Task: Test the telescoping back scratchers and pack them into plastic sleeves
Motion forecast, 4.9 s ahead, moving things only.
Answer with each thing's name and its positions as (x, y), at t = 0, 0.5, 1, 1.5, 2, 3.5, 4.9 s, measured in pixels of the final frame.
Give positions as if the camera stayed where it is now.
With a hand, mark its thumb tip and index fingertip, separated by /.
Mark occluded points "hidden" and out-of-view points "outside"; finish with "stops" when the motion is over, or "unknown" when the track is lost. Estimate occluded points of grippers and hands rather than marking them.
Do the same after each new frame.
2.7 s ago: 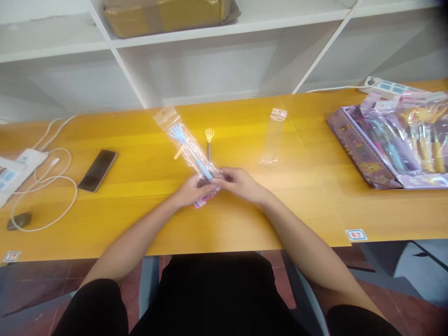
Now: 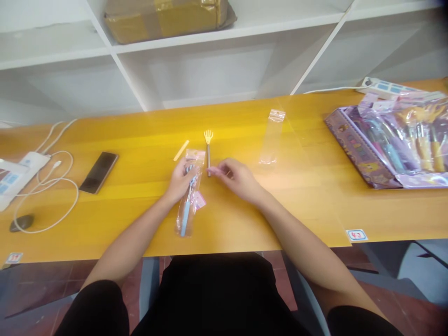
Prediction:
blue back scratcher in clear sleeve: (188, 198) (196, 213) (196, 213) (196, 217) (194, 219) (196, 216) (198, 214)
pink label card: (214, 172) (210, 171) (222, 156) (220, 157) (219, 156) (212, 168) (211, 168)
left hand: (200, 166)/(196, 162) (215, 187)/(213, 167) (215, 189)/(209, 156) (209, 182)/(209, 155) (207, 181)/(211, 162) (199, 173)/(209, 159) (212, 178)/(213, 169)
right hand: (212, 172)/(220, 176) (215, 174)/(213, 176) (225, 159)/(223, 160) (222, 161)/(223, 156) (223, 161)/(224, 157) (219, 167)/(214, 163) (219, 170)/(212, 168)

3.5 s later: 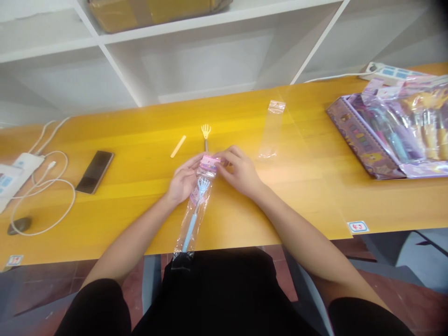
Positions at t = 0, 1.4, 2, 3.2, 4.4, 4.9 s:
blue back scratcher in clear sleeve: (195, 214) (197, 212) (196, 214) (203, 215) (417, 65) (419, 107)
left hand: (196, 170)/(206, 155) (210, 174)/(211, 165) (206, 169)/(206, 167) (203, 167)/(206, 165) (176, 153)/(181, 154) (182, 155)/(187, 156)
right hand: (217, 163)/(212, 159) (216, 165)/(209, 164) (210, 169)/(211, 166) (211, 169)/(209, 161) (435, 86)/outside (404, 133)/(386, 145)

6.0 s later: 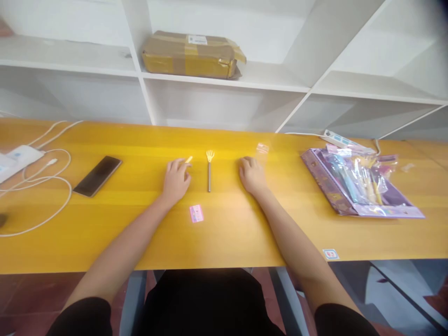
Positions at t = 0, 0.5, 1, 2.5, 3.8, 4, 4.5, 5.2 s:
yellow claw with telescoping metal rod: (209, 171) (216, 172) (229, 175) (238, 177) (240, 178) (239, 173) (236, 166) (235, 166)
yellow back scratcher handle: (186, 162) (199, 173) (198, 173) (200, 174) (199, 181) (198, 179) (195, 176) (194, 176)
left hand: (187, 175)/(193, 169) (192, 176)/(197, 174) (195, 172)/(195, 170) (196, 169)/(194, 174) (204, 183)/(201, 179) (204, 181)/(199, 178) (200, 177)/(195, 175) (200, 178)/(195, 174)
right hand: (241, 169)/(237, 160) (219, 187)/(208, 182) (224, 181)/(215, 182) (229, 178)/(222, 172) (231, 181)/(221, 177) (232, 178)/(222, 173) (240, 167)/(240, 169) (251, 159)/(251, 171)

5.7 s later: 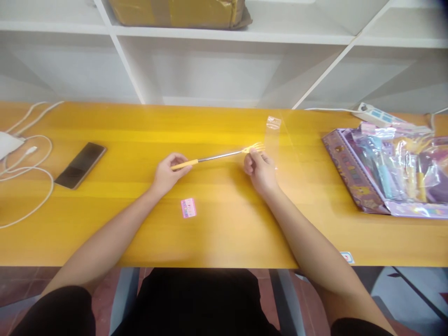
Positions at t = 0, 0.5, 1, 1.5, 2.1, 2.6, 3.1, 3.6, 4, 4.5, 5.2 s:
yellow claw with telescoping metal rod: (233, 153) (232, 154) (228, 158) (221, 164) (225, 161) (220, 171) (242, 141) (238, 146) (235, 145) (235, 146) (225, 180)
yellow back scratcher handle: (185, 165) (184, 165) (186, 167) (188, 169) (187, 163) (180, 171) (116, 145) (130, 146) (128, 145) (129, 145) (185, 187)
left hand: (192, 167)/(185, 162) (192, 168)/(186, 163) (194, 169)/(188, 165) (197, 172)/(191, 168) (190, 165)/(183, 159) (183, 159)/(185, 173) (119, 132)/(115, 149) (125, 132)/(123, 151) (127, 135)/(123, 150) (127, 136)/(123, 150) (188, 176)/(182, 196)
right hand: (253, 143)/(251, 159) (252, 144)/(254, 161) (244, 152)/(248, 169) (227, 161)/(234, 177) (236, 157)/(229, 174) (227, 164)/(229, 187) unknown

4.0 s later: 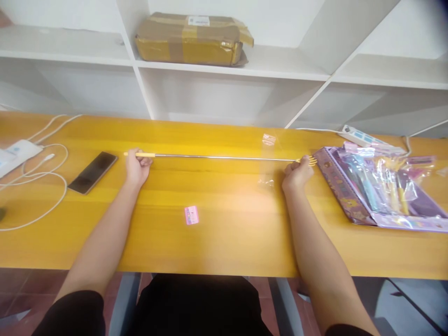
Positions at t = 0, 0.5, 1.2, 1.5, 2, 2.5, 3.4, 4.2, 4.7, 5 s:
yellow claw with telescoping metal rod: (236, 159) (237, 159) (227, 189) (222, 183) (223, 182) (224, 182) (237, 159) stops
yellow back scratcher handle: (140, 155) (140, 155) (190, 195) (185, 186) (187, 184) (187, 184) (137, 154) stops
left hand: (140, 146)/(135, 159) (140, 147)/(135, 159) (194, 185)/(187, 203) (190, 175)/(182, 192) (192, 172)/(184, 189) (192, 173)/(183, 189) (141, 146)/(135, 160) stops
right hand: (306, 157)/(304, 168) (305, 158)/(303, 168) (234, 181)/(230, 198) (229, 174)/(230, 195) (230, 173)/(228, 196) (231, 173)/(229, 196) (308, 160)/(303, 166) stops

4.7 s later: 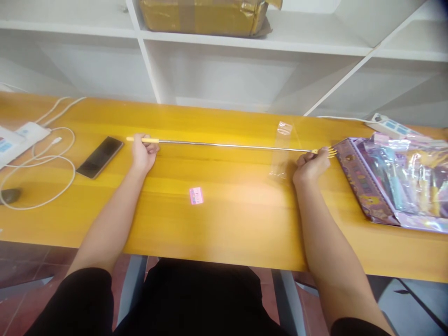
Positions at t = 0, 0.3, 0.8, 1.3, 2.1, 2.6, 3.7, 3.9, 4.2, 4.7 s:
yellow claw with telescoping metal rod: (247, 147) (247, 147) (229, 174) (229, 170) (229, 164) (243, 151) (246, 150) (235, 180) (227, 171) (242, 161)
yellow back scratcher handle: (143, 140) (143, 140) (191, 178) (191, 169) (191, 165) (138, 146) (134, 146) (193, 188) (189, 177) (205, 170)
left hand: (146, 132)/(140, 145) (144, 129)/(139, 144) (203, 169)/(194, 186) (199, 160)/(189, 172) (199, 157)/(187, 172) (129, 130)/(127, 144) (136, 133)/(140, 153) (189, 164)/(190, 184) (198, 163)/(193, 182) (197, 158)/(206, 176)
right hand: (322, 151)/(319, 155) (325, 149)/(321, 154) (236, 167)/(230, 192) (239, 161)/(230, 186) (236, 159)/(233, 179) (334, 147)/(326, 158) (337, 144)/(317, 159) (262, 161)/(247, 180) (241, 162)/(232, 184) (252, 152)/(248, 173)

